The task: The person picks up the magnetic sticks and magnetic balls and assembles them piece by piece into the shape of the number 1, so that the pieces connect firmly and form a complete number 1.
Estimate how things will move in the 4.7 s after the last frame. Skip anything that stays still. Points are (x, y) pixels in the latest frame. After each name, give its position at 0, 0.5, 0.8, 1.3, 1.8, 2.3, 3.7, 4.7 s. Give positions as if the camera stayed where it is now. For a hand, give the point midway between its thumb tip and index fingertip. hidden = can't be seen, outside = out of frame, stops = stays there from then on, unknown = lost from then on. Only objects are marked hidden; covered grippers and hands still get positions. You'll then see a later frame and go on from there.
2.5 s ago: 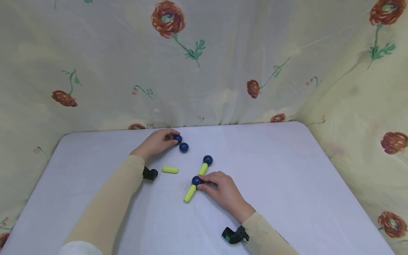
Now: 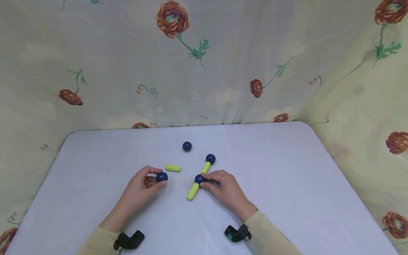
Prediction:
blue magnetic ball: (162, 178) (170, 191) (172, 193) (176, 198) (180, 202) (183, 204) (186, 204) (188, 202)
left hand: (172, 175) (178, 186) (180, 189) (184, 194) (187, 199) (191, 202) (194, 200) (194, 198)

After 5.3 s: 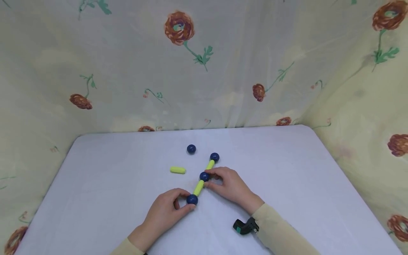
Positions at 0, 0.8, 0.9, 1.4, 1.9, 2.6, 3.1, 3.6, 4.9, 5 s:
magnetic ball-and-stick chain: (205, 176) (207, 171) (208, 170) (208, 166) stops
blue magnetic ball: (192, 200) (196, 193) (196, 192) (196, 188) stops
left hand: (198, 196) (197, 192) (197, 191) (195, 192) (182, 173) (181, 167) (181, 170) (180, 171) stops
right hand: (209, 174) (211, 168) (212, 167) (212, 164) stops

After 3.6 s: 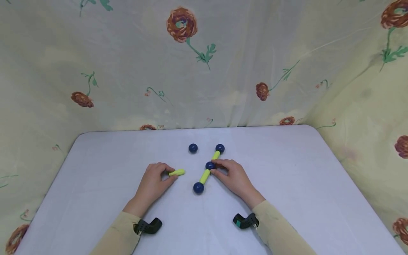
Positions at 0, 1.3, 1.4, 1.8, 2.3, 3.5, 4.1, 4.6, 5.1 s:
yellow-green magnetic stick: (177, 173) (173, 174) (173, 174) (174, 175) (175, 184) (182, 192) (186, 196) (189, 197) (191, 198)
left hand: (182, 171) (180, 171) (180, 172) (181, 174) (183, 181) (190, 189) (193, 193) (196, 195) (197, 194)

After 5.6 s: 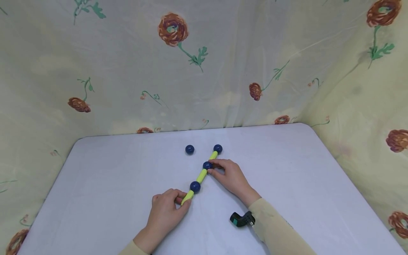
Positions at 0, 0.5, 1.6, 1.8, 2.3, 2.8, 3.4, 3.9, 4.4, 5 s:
blue magnetic ball: (189, 149) (189, 149) (189, 149) (189, 149) (189, 149) (189, 149) (189, 149) (189, 149) (189, 149) (178, 151)
left hand: (194, 194) (194, 194) (193, 194) (193, 194) (194, 194) (182, 166) (191, 150) (197, 147) (196, 148) (187, 149)
right hand: (213, 164) (213, 163) (200, 183) stops

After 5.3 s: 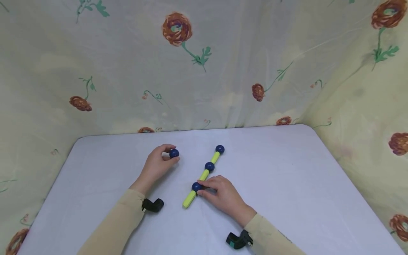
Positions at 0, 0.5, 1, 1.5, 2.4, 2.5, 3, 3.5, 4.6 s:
blue magnetic ball: (174, 154) (170, 162) (163, 169) (162, 180) (170, 203) (171, 203) (174, 209) (178, 211) (181, 212)
left hand: (184, 152) (179, 159) (173, 165) (172, 176) (179, 197) (180, 198) (183, 203) (187, 206) (190, 207)
right hand: (202, 183) (202, 184) (202, 184) (202, 184) (202, 183) (202, 183) (202, 183) (201, 183) (213, 168)

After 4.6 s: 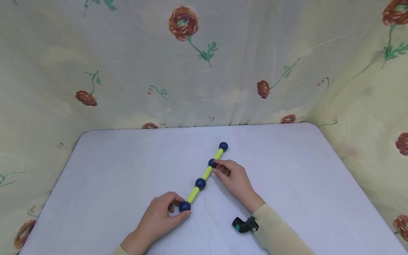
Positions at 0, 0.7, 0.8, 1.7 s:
magnetic ball-and-stick chain: (212, 164) (207, 165) (205, 166) (191, 171)
blue magnetic ball: (200, 183) (199, 188) (199, 189) (191, 197)
yellow-green magnetic stick: (193, 195) (195, 201) (195, 203) (191, 212)
blue magnetic ball: (185, 208) (189, 216) (190, 218) (191, 229)
left hand: (193, 203) (197, 211) (198, 213) (196, 223)
right hand: (216, 164) (212, 162) (210, 162) (197, 167)

